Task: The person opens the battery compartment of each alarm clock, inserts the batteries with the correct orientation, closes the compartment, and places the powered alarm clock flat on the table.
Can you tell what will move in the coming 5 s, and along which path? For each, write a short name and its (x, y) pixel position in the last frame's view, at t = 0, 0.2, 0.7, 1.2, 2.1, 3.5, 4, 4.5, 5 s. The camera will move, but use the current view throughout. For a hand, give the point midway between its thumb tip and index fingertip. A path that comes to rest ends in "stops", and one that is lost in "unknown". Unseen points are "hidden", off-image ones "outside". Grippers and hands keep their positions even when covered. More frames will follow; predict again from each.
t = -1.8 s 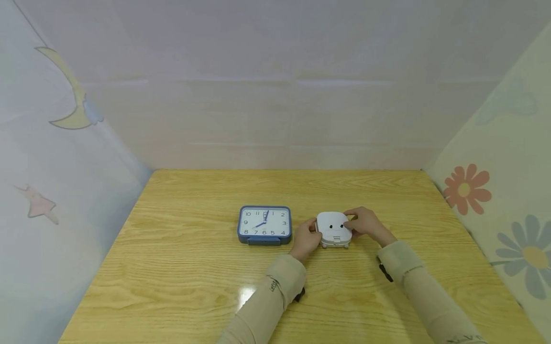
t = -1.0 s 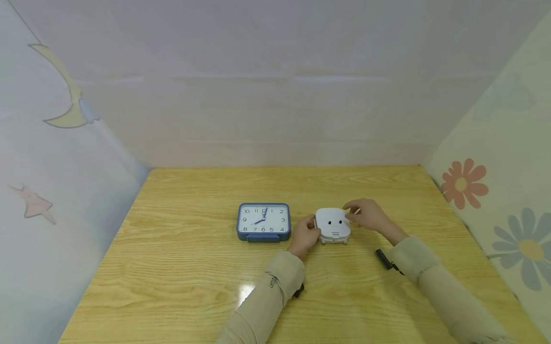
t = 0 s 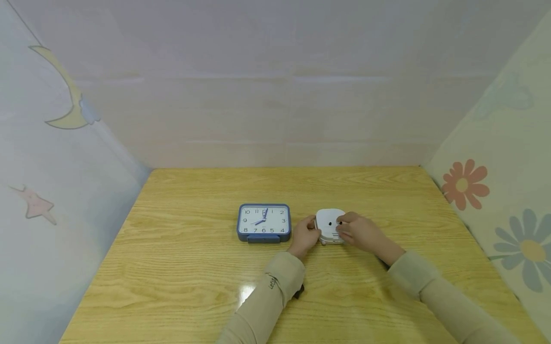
white battery cover: (332, 230) (331, 231) (330, 230) (331, 230) (330, 229) (350, 222) (368, 213) (379, 212) (383, 216)
right hand: (345, 234) (343, 234) (341, 234) (341, 235) (344, 233) (364, 222) (382, 217) (394, 214) (398, 216)

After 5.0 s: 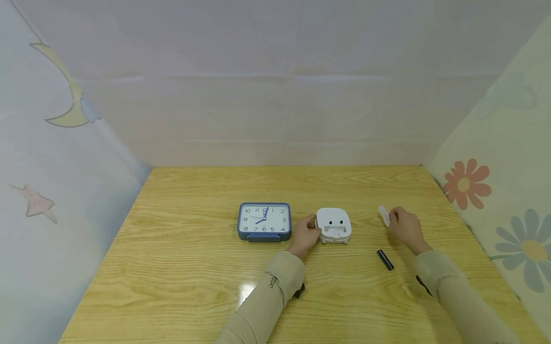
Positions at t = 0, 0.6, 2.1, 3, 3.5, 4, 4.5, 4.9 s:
black and blue battery: (386, 260) (386, 260) (386, 260) (384, 260) (376, 254) (368, 243) (362, 235) (355, 230)
right hand: (399, 215) (401, 222) (384, 246) (383, 255) (376, 248) (372, 237) (369, 230) (365, 227)

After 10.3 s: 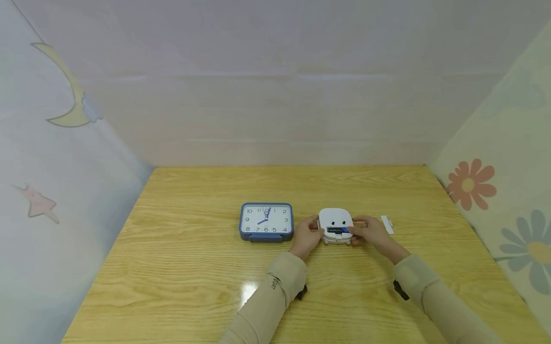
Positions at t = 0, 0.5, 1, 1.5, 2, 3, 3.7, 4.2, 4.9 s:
right hand: (355, 225) (356, 226) (353, 226) (354, 225) (361, 220) (390, 215) (398, 219) (396, 225) (395, 226)

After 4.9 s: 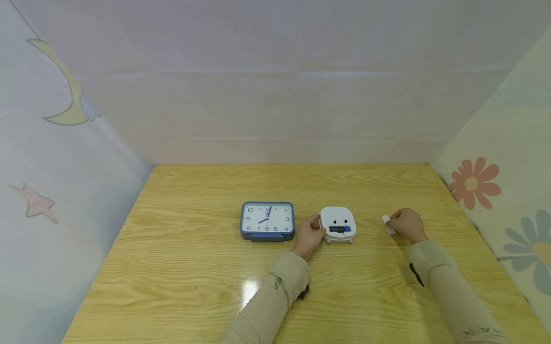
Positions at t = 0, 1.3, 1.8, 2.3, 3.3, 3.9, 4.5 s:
white battery cover: (388, 224) (386, 218) (380, 221) (373, 222) (355, 227) (345, 227) (337, 227)
right hand: (397, 225) (392, 222) (384, 223) (377, 225) (361, 230) (352, 232) (346, 233)

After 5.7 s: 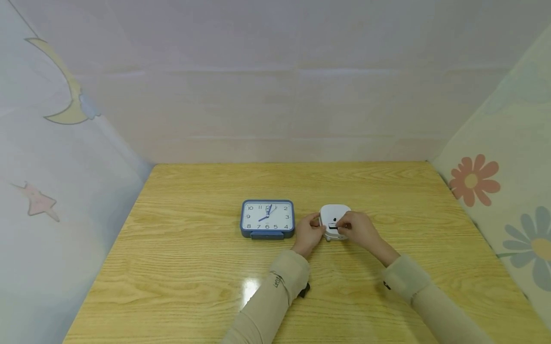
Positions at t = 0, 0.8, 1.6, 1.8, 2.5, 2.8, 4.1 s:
right hand: (344, 229) (346, 231) (345, 232) (345, 232) (352, 222) (351, 224) (355, 216)

